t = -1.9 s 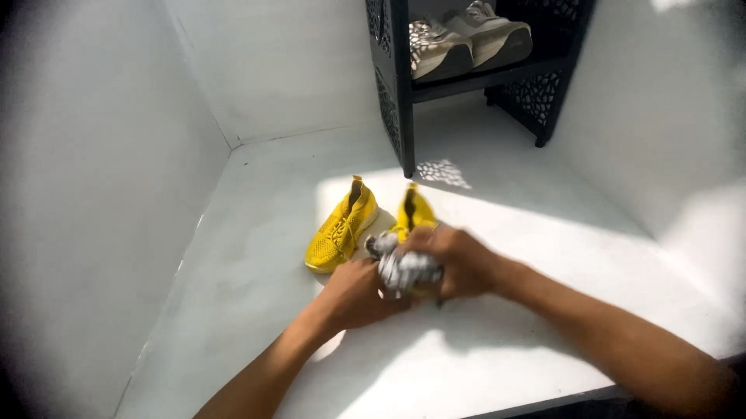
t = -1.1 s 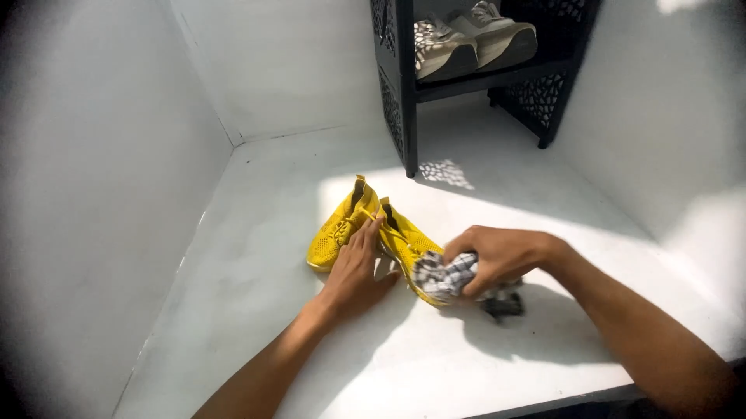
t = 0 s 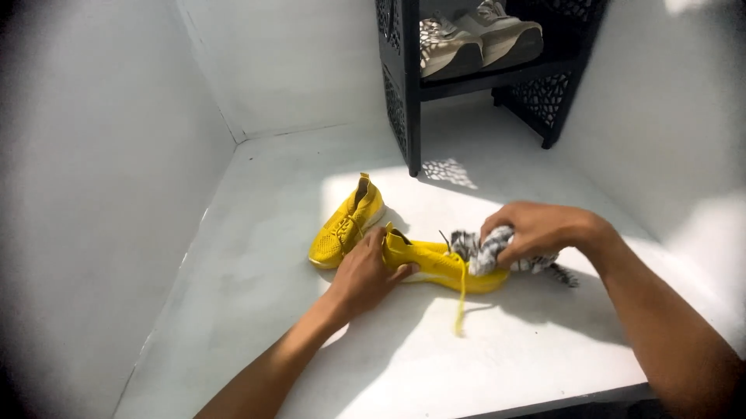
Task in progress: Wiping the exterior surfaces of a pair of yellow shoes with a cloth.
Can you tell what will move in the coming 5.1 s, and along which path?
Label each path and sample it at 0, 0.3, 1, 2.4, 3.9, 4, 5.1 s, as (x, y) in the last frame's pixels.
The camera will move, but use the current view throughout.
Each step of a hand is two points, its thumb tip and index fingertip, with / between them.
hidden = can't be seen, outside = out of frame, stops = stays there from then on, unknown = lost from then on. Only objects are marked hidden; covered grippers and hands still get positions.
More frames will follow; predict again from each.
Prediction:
yellow knit sneaker: (441, 264) (428, 247) (420, 235) (403, 245) (437, 266) (439, 262) (433, 290)
black and white checkered cloth: (492, 250) (458, 201) (467, 187) (433, 228) (455, 205) (464, 195) (419, 231)
left hand: (417, 269)/(392, 235) (422, 261)/(386, 240) (408, 250)/(386, 254) (388, 241)/(387, 227) (418, 303)/(423, 265) (420, 304)/(424, 265) (426, 320)/(407, 255)
right hand: (498, 262)/(486, 240) (466, 229)/(459, 202) (484, 203)/(470, 175) (434, 231)/(430, 209) (458, 208)/(459, 189) (465, 202)/(467, 184) (431, 249)/(420, 211)

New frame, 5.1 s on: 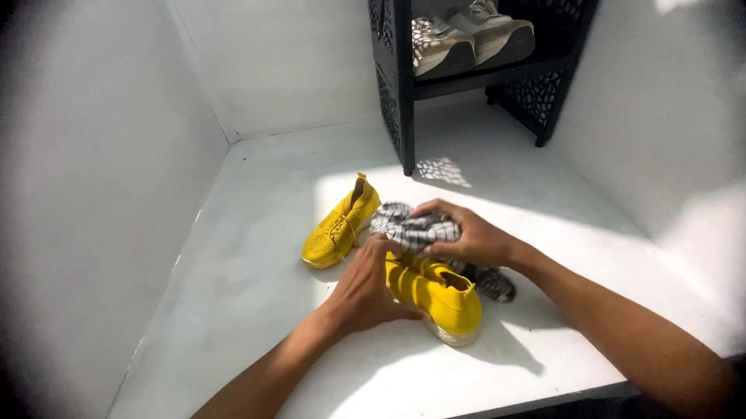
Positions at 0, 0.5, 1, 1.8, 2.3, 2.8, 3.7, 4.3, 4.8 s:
yellow knit sneaker: (431, 290) (434, 299) (442, 259) (403, 249) (431, 248) (445, 215) (465, 172) stops
yellow knit sneaker: (340, 226) (340, 226) (340, 226) (340, 226) (340, 226) (340, 226) (440, 217) (421, 259) (418, 276)
black and white checkered cloth: (417, 230) (503, 278) (464, 217) (430, 202) (445, 192) (401, 251) (395, 239) (424, 211) (408, 241)
left hand: (424, 320)/(405, 255) (420, 330)/(408, 242) (436, 287)/(401, 232) (418, 261)/(374, 232) (405, 294)/(403, 237) (385, 281)/(380, 231) (404, 279)/(395, 255) (411, 299)/(405, 263) (417, 304)/(415, 262)
right hand: (430, 248)/(418, 210) (499, 289)/(463, 269) (469, 229)/(454, 216) (420, 250)/(421, 229) (453, 227)/(452, 198) (407, 281)/(396, 258) (402, 272)/(404, 248) (436, 236)/(429, 208) (430, 256)/(412, 230)

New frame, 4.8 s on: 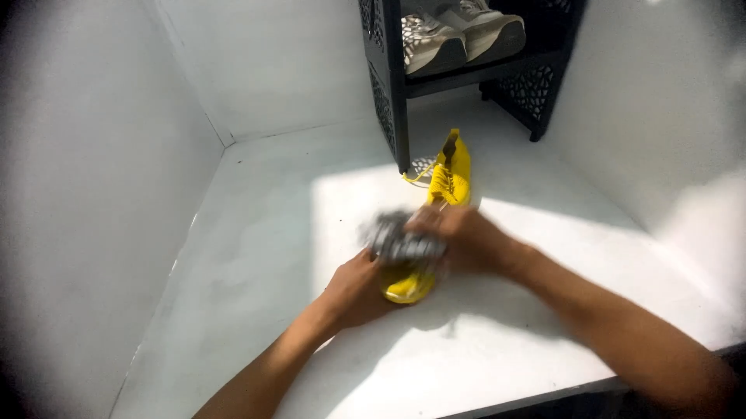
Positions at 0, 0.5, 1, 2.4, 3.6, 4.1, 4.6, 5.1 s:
yellow knit sneaker: (411, 275) (414, 274) (413, 237) (419, 273) (417, 271) (416, 271) (392, 273) (410, 265)
black and white checkered cloth: (402, 240) (408, 238) (442, 191) (408, 239) (426, 220) (430, 247) (411, 256) (432, 248)
left hand: (412, 302)/(410, 260) (415, 322)/(403, 260) (395, 286)/(390, 248) (397, 302)/(391, 251) (398, 296)/(371, 226) (399, 295)/(372, 253) (399, 298)/(372, 251) (400, 299)/(380, 245)
right hand: (425, 255)/(406, 229) (422, 264)/(408, 235) (456, 210)/(454, 183) (420, 269)/(404, 235) (435, 243)/(431, 223) (444, 270)/(427, 255) (425, 276)/(391, 246) (434, 259)/(424, 244)

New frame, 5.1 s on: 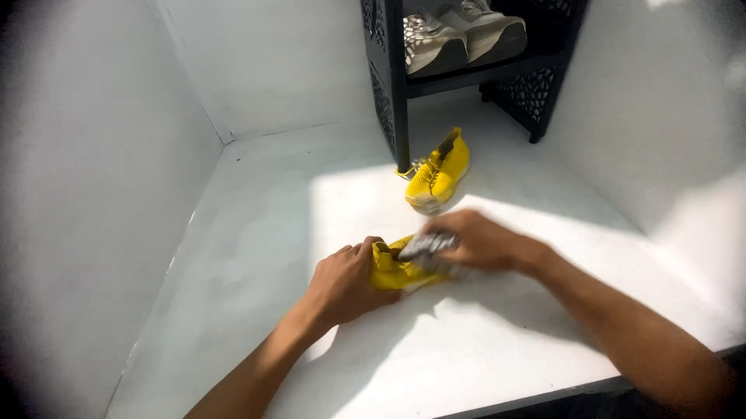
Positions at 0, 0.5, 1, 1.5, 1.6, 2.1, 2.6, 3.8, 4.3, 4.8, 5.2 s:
yellow knit sneaker: (408, 265) (421, 255) (425, 241) (419, 249) (422, 249) (404, 261) (391, 258) (404, 253) (409, 254) (412, 260) (401, 261)
black and white checkered cloth: (430, 248) (482, 207) (396, 274) (485, 216) (477, 210) (430, 240) (421, 243) (446, 228) (443, 219) (439, 230) (431, 248)
left hand: (398, 299)/(378, 245) (397, 303)/(379, 245) (391, 299)/(374, 237) (401, 291)/(386, 241) (403, 295)/(387, 242) (400, 298)/(385, 248) (401, 277)/(371, 221) (403, 271)/(384, 229) (401, 304)/(397, 242) (404, 307)/(389, 240) (404, 308)/(390, 242)
right hand: (433, 259)/(422, 244) (477, 211)/(477, 194) (405, 319)/(377, 276) (481, 209)/(473, 182) (474, 211)/(465, 182) (446, 270)/(417, 224) (430, 259)/(414, 217) (467, 262)/(432, 207) (449, 230)/(459, 205) (454, 235)/(437, 205) (435, 265)/(420, 232)

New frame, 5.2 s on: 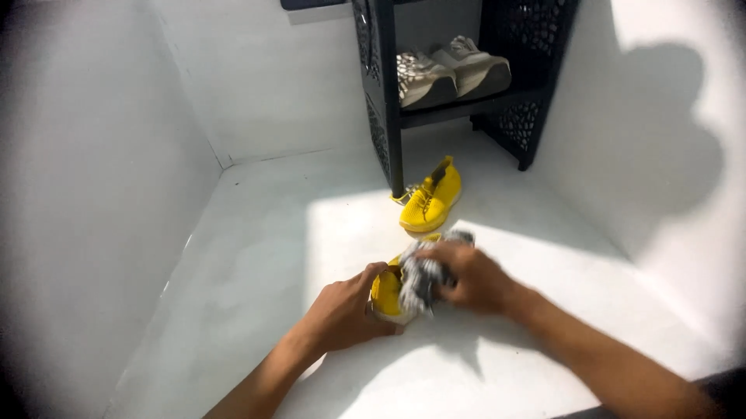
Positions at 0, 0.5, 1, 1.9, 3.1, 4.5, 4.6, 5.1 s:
yellow knit sneaker: (396, 287) (411, 284) (420, 270) (423, 313) (429, 308) (409, 291) (408, 299) (428, 273)
black and white checkered cloth: (425, 275) (443, 241) (402, 288) (439, 282) (509, 294) (419, 246) (407, 266) (434, 224)
left hand: (399, 335)/(385, 268) (398, 335)/(388, 272) (391, 336)/(380, 276) (404, 329)/(399, 263) (419, 341)/(387, 300) (411, 342)/(390, 275) (412, 343)/(388, 295) (410, 329)/(391, 286)
right hand: (430, 291)/(415, 259) (453, 247)/(444, 219) (407, 310)/(395, 273) (455, 303)/(429, 269) (514, 302)/(487, 275) (434, 258)/(429, 238) (413, 294)/(404, 281) (442, 235)/(439, 211)

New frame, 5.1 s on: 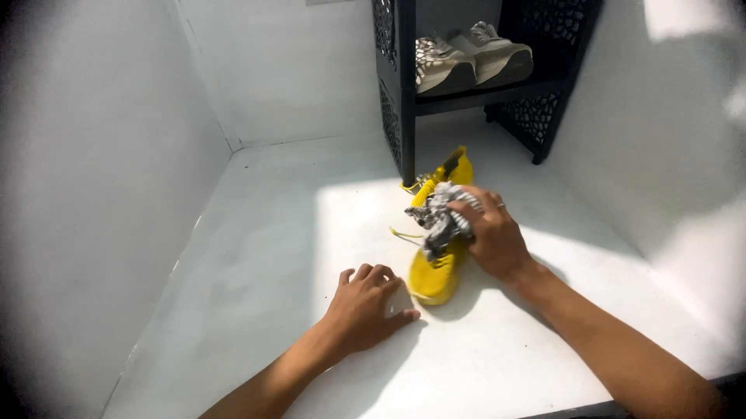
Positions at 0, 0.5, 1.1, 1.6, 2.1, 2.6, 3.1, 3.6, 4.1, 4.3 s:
yellow knit sneaker: (437, 265) (418, 295) (419, 266) (405, 271) (411, 247) (407, 269) (417, 245) (406, 260) (399, 269) (413, 261)
black and white checkered cloth: (445, 216) (417, 254) (470, 234) (426, 264) (419, 286) (454, 233) (413, 286) (441, 239) (429, 259) (457, 226)
left hand: (417, 321)/(399, 277) (428, 337)/(397, 276) (409, 325)/(399, 263) (420, 335)/(390, 267) (417, 336)/(392, 265) (408, 323)/(396, 264) (407, 309)/(385, 297) (407, 302)/(391, 260) (405, 297)/(387, 270) (414, 311)/(396, 268)
right hand: (452, 228)/(451, 204) (429, 277)/(429, 242) (469, 255)/(467, 201) (436, 289)/(436, 248) (429, 295)/(425, 260) (459, 245)/(460, 217) (422, 311)/(406, 289) (449, 256)/(444, 225) (432, 272)/(430, 246) (454, 236)/(459, 211)

